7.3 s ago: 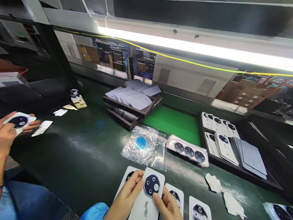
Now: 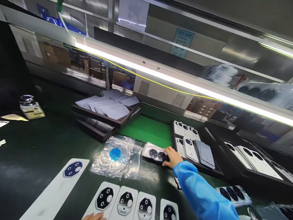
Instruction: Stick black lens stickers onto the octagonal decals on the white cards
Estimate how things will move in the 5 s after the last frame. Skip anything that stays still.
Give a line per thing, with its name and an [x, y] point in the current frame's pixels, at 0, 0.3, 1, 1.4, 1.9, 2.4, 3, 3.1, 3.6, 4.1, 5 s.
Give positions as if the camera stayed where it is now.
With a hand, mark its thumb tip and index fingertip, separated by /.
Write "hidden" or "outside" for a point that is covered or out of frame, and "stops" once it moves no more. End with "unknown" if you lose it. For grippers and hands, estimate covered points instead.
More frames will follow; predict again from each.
clear sheet of black lens stickers: [154, 153] [154, 153] [162, 157] [162, 156] [150, 128] [124, 125] [119, 127] [120, 127] [126, 133] [130, 131] [130, 134]
right hand: [163, 165]/[162, 151] [164, 164]/[161, 155] [174, 166]/[168, 158] [176, 160]/[174, 149] [159, 132]/[160, 127] [130, 116]/[131, 115] [123, 117]/[128, 121] [124, 116]/[128, 121] [132, 111]/[138, 113] [139, 114]/[143, 118] [138, 120]/[141, 123]

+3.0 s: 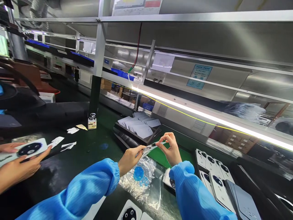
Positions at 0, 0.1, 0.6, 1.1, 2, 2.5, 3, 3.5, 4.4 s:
clear sheet of black lens stickers: [149, 148] [149, 148] [154, 154] [156, 153] [154, 156] [154, 157] [154, 157] [152, 155] [143, 161]
left hand: [143, 150]/[149, 150] [143, 151]/[149, 151] [142, 155]/[149, 164] [141, 161]/[143, 161] [143, 163]/[142, 164] [142, 162]/[144, 165] [142, 162]/[144, 167] [143, 161]/[138, 164] [142, 144]/[140, 145]
right hand: [157, 140]/[159, 144] [158, 140]/[159, 144] [163, 136]/[166, 138] [164, 138]/[168, 142] [162, 143]/[164, 146] [161, 143]/[164, 147] [161, 143]/[163, 147] [161, 142]/[163, 145] [152, 146]/[154, 148]

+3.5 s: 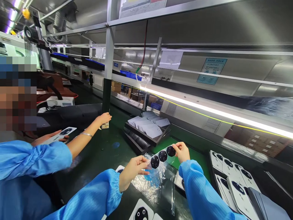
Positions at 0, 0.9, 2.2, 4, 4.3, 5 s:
clear sheet of black lens stickers: [163, 156] [153, 162] [160, 157] [160, 158] [158, 169] [167, 154]
left hand: [153, 161]/[148, 164] [152, 144]/[150, 146] [159, 140]/[160, 138] [154, 135]/[156, 142] [155, 154]/[153, 153] [156, 144]/[157, 145]
right hand: [171, 143]/[173, 146] [161, 147]/[164, 149] [162, 144]/[162, 145] [165, 148]/[167, 151] [164, 158]/[164, 161] [174, 150]/[170, 150]

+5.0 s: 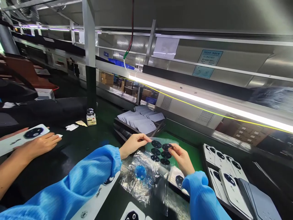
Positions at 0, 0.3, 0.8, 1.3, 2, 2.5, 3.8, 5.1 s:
clear sheet of black lens stickers: [161, 152] [152, 171] [150, 174] [149, 174] [149, 176] stops
left hand: [149, 141]/[150, 142] [134, 171]/[136, 175] [149, 155]/[147, 154] [149, 157]/[150, 156] [153, 155]/[151, 155] [154, 152]/[151, 154] [154, 154]/[151, 154] [152, 155]/[150, 153]
right hand: [168, 148]/[164, 147] [159, 192]/[148, 187] [153, 156]/[153, 154] [149, 150]/[149, 155] [151, 150]/[151, 152] [151, 150]/[150, 152] [148, 153]/[148, 155] [148, 152]/[148, 155]

